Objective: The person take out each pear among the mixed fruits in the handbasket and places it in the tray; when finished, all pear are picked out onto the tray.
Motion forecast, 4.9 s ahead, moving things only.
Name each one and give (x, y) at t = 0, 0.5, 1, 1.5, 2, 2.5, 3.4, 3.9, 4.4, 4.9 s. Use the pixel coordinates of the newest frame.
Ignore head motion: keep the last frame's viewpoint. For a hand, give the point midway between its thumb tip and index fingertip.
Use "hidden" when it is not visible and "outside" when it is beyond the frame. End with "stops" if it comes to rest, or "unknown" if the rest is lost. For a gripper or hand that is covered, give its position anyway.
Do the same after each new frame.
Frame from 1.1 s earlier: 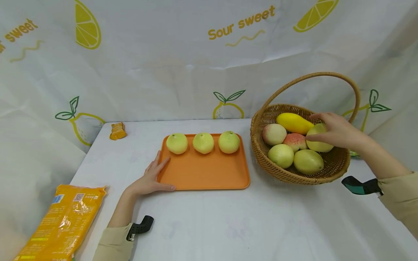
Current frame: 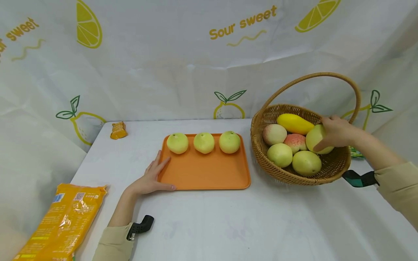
yellow-green pear: (319, 138) (316, 137) (307, 137) (299, 140) (291, 143) (280, 145) (245, 153) (228, 157) (218, 160) (204, 165)
right hand: (324, 135) (319, 136) (309, 134) (302, 139) (293, 139) (282, 142) (246, 151) (230, 156) (220, 158) (207, 164)

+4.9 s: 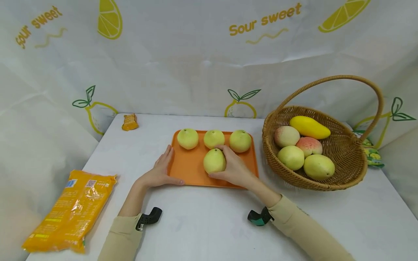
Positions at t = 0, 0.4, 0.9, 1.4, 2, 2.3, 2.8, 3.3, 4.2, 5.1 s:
yellow-green pear: (215, 162) (205, 165) (195, 166) (186, 165) (182, 165) stops
right hand: (216, 161) (207, 165) (197, 166) (188, 165) (185, 165) (185, 165) (184, 165) (185, 164) (214, 165) (288, 142)

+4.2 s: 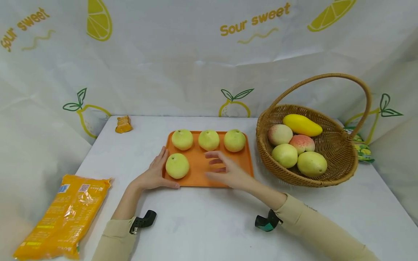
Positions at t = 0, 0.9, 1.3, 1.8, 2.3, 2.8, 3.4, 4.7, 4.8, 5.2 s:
yellow-green pear: (285, 155) (285, 155) (285, 155) (285, 155) (284, 156) (283, 157) (282, 151) (269, 143) (266, 144) (245, 156)
right hand: (209, 165) (281, 140) (289, 146) (289, 151) (286, 159) (286, 163) (282, 154) (273, 139) (268, 141) (249, 151)

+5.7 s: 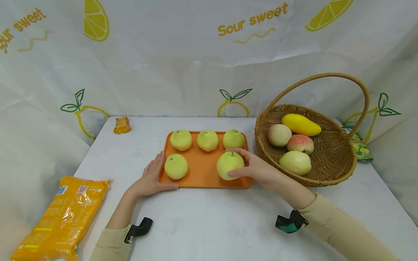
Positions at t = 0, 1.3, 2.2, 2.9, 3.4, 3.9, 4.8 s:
yellow-green pear: (231, 166) (208, 169) stops
right hand: (232, 162) (210, 167) (210, 169) (211, 169) (221, 166) (232, 163) (261, 149)

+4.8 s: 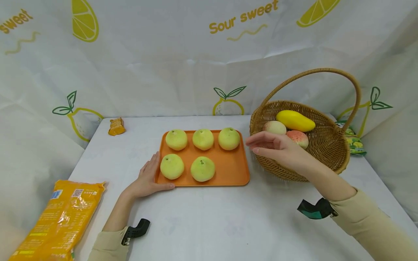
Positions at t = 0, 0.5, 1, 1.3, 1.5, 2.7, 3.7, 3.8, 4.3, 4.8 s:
yellow-green pear: (290, 159) (290, 159) (290, 159) (290, 159) (290, 159) (288, 159) (285, 145) (284, 144) (279, 139) (273, 137)
right hand: (255, 146) (271, 143) (284, 139) (288, 147) (290, 151) (289, 163) (284, 144) (284, 142) (283, 135) (278, 133)

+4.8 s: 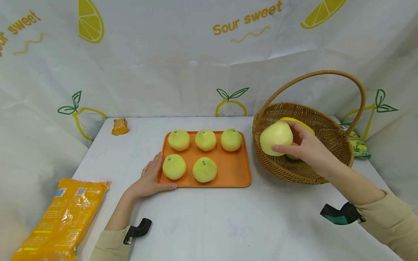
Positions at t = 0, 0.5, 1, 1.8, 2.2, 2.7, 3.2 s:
yellow-green pear: (276, 138) (261, 144) (249, 150) (238, 166) (236, 170) stops
right hand: (280, 135) (264, 140) (252, 148) (239, 165) (237, 169) stops

